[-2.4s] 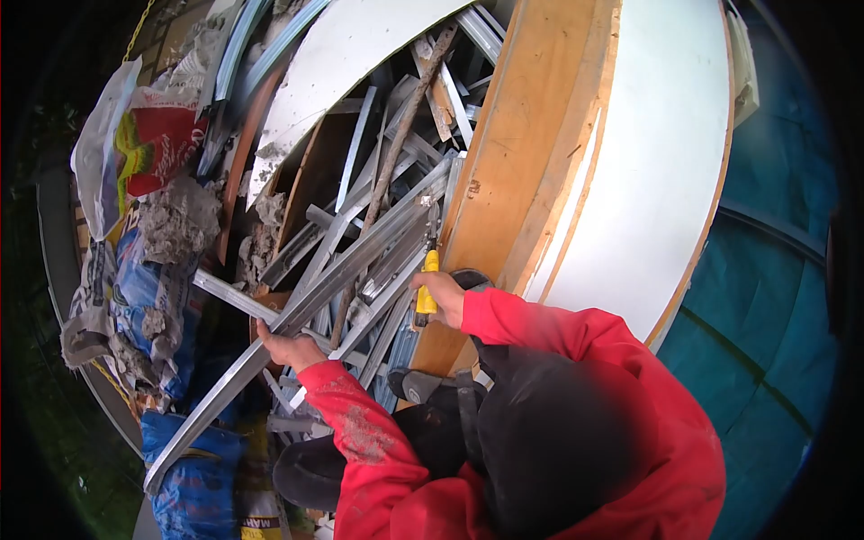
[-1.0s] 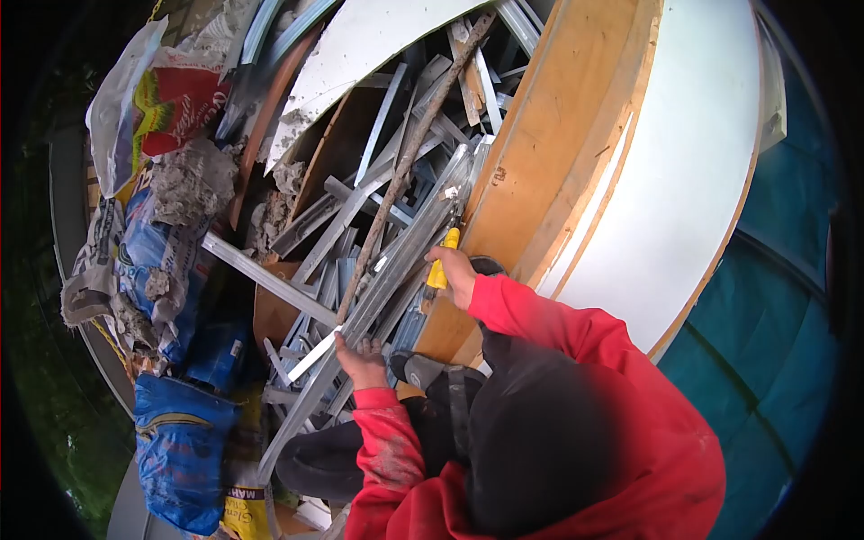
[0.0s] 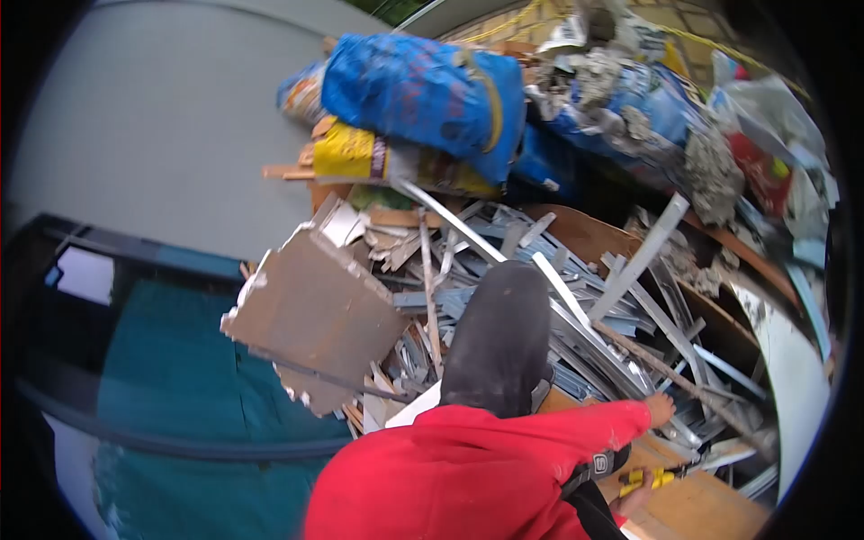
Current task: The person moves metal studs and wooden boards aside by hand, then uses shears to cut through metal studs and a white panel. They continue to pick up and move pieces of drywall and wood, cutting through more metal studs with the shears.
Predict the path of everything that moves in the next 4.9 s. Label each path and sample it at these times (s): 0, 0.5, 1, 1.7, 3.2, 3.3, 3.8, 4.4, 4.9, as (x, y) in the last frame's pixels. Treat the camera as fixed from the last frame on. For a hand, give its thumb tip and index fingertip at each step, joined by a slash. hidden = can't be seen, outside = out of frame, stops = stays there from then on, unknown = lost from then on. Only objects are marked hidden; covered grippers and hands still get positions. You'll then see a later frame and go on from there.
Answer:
yellow-handled metal shears: (664, 477) (689, 490) (693, 484) (694, 485) (682, 480) (682, 480) (686, 481) (686, 485) (646, 426)
long silver metal stud: (574, 337) (562, 341) (583, 359) (594, 370) (669, 429) (669, 428) (652, 426) (650, 413) (643, 405)
left hand: (662, 418)/(665, 411) (634, 417)/(646, 404) (633, 413)/(647, 397) (649, 420)/(656, 405) (685, 451)/(688, 437) (684, 449)/(688, 437) (684, 442)/(687, 432) (685, 433)/(688, 417) (658, 413)/(668, 397)
right hand: (648, 472)/(651, 466) (676, 485)/(686, 490) (661, 495)/(684, 511) (662, 495)/(684, 512) (657, 494)/(680, 507) (655, 496)/(679, 509) (656, 499)/(679, 510) (661, 490)/(671, 503) (638, 422)/(634, 426)

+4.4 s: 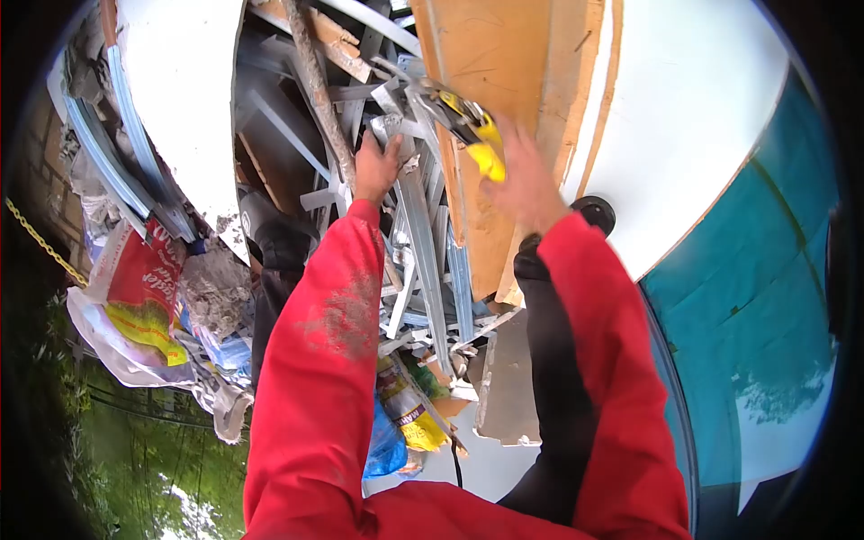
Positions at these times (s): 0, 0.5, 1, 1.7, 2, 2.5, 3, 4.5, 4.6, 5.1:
yellow-handled metal shears: (456, 115) (435, 211) (437, 202) (437, 197) (436, 192) (435, 194) (444, 192) (449, 190) (446, 188) (446, 177)
long silver metal stud: (420, 236) (419, 244) (419, 240) (407, 254) (403, 252) (399, 263) (387, 257) (391, 264) (402, 269) (321, 296)
left hand: (400, 137)/(381, 135) (412, 203)/(389, 190) (417, 200)/(402, 203) (418, 208)/(417, 204) (414, 210)/(417, 206) (410, 216)/(414, 213) (405, 209)/(395, 199) (410, 208)/(401, 197) (412, 207)/(399, 198) (338, 298)/(319, 277)
right hand: (489, 176)/(497, 115) (438, 257)/(445, 226) (436, 243)/(446, 218) (439, 243)/(446, 216) (434, 234)/(443, 206) (434, 229)/(442, 220) (447, 232)/(454, 233) (442, 217)/(452, 225) (445, 219)/(454, 223) (461, 210)/(468, 203)

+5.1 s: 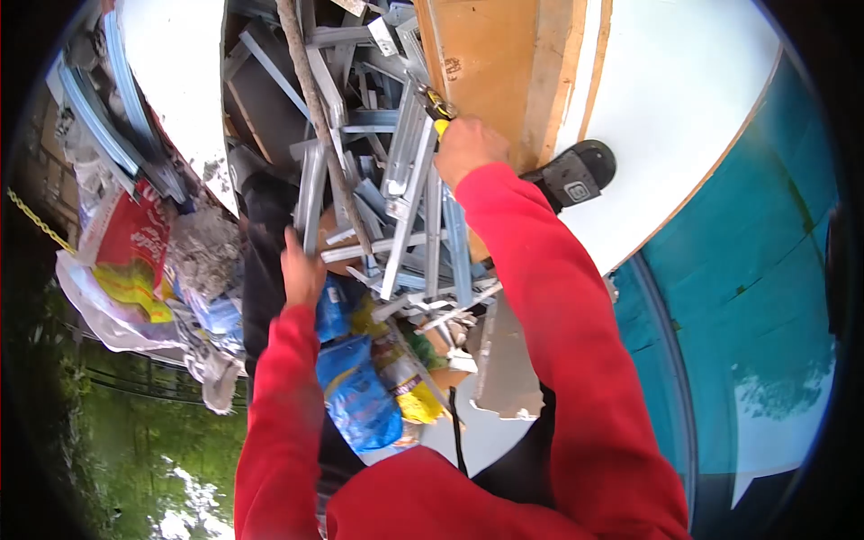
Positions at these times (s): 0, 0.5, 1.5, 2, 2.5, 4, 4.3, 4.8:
yellow-handled metal shears: (436, 111) (458, 170) (622, 499) (513, 516) (444, 510) hidden hidden hidden
long silver metal stud: (305, 243) (347, 243) hidden hidden hidden hidden hidden hidden
left hand: (323, 244)/(303, 223) (347, 257)/(342, 223) outside unknown
right hand: (452, 144)/(460, 139) (454, 189)/(457, 188) (579, 517)/(616, 495) (469, 536)/(484, 510) (426, 524)/(435, 502) (443, 490)/(443, 478) (484, 493)/(486, 483) (536, 512)/(543, 504)

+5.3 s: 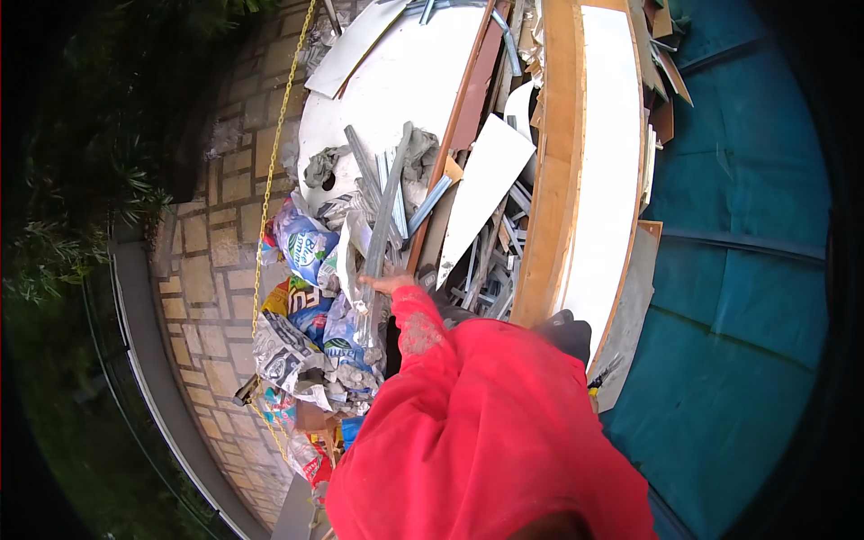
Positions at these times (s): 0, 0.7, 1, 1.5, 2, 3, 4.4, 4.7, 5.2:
yellow-handled metal shears: hidden (653, 299) (668, 251) (652, 312) (654, 287) (639, 363) (684, 307) (661, 314) (622, 338)
long silver metal stud: (382, 223) (464, 139) (512, 197) (585, 268) (698, 279) (704, 190) (671, 234) (658, 250) (662, 293)
left hand: (359, 278)/(363, 267) (304, 260)/(314, 230) (339, 233)/(358, 214) (395, 222)/(412, 217) (686, 295)/(702, 259) (710, 197)/(695, 201) (666, 240)/(664, 233) (658, 256)/(649, 249) (658, 302)/(649, 298)
right hand: (583, 386)/(586, 388) (641, 294)/(639, 295) (676, 244)/(661, 232) (667, 308)/(662, 295) (628, 264)/(630, 262) (620, 370)/(623, 370) (666, 342)/(671, 327) (643, 342)/(654, 326) (608, 358)/(618, 351)

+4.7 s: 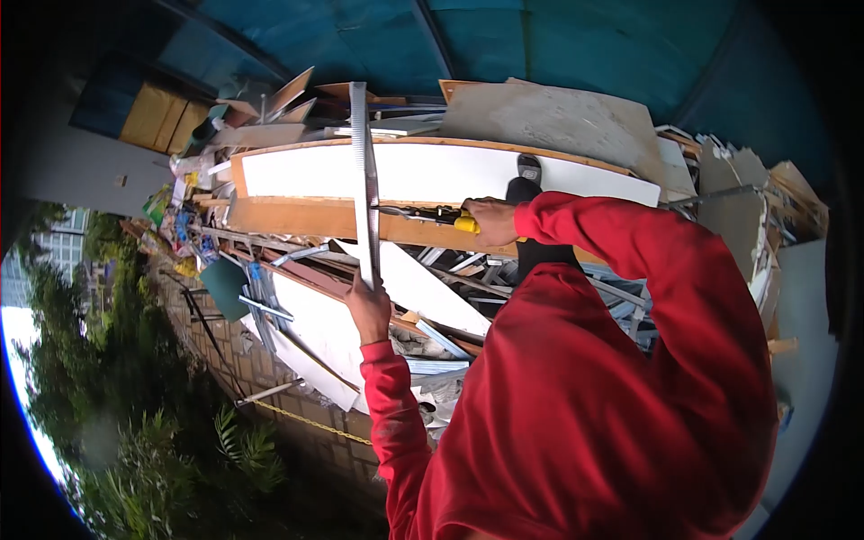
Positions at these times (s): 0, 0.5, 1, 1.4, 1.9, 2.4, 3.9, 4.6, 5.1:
yellow-handled metal shears: (447, 216) (499, 231) (504, 219) (502, 220) (500, 222) (502, 227) (474, 232) (446, 222) (473, 189)
long silver metal stud: (370, 267) (418, 233) (409, 242) (409, 250) (411, 261) (413, 266) (391, 295) (421, 265) (427, 258)
left hand: (373, 270)/(373, 276) (426, 240)/(428, 247) (416, 241)/(417, 249) (415, 249)/(417, 255) (419, 261)/(412, 254) (416, 270)/(409, 249) (396, 288)/(389, 267) (421, 278)/(410, 257) (409, 358)/(418, 355)
right hand: (479, 238)/(468, 213) (521, 249)/(517, 230) (525, 247)/(520, 225) (527, 251)/(518, 225) (525, 247)/(522, 226) (531, 259)/(523, 227) (492, 257)/(497, 237) (423, 247)/(428, 242) (443, 218)/(436, 214)

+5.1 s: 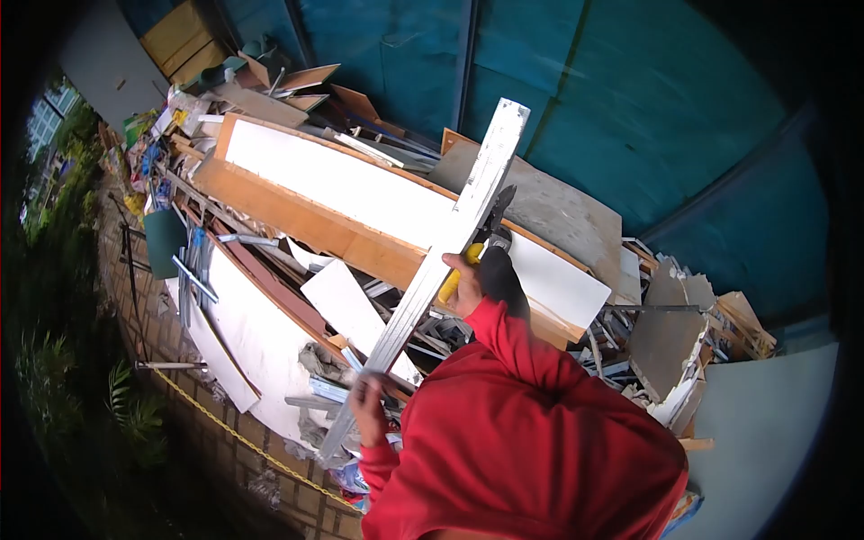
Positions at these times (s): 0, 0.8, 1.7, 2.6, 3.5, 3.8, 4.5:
yellow-handled metal shears: (481, 243) (516, 237) (453, 257) hidden (478, 281) (469, 274) (476, 235)
long silver metal stud: (421, 290) (394, 305) (357, 341) hidden (307, 337) (301, 340) (301, 296)
left hand: (378, 381)/(385, 381) (283, 422)/(288, 406) (278, 372)/(278, 355) unknown
right hand: (445, 259)/(436, 252) (489, 253)/(487, 238) (451, 270)/(453, 245) unknown

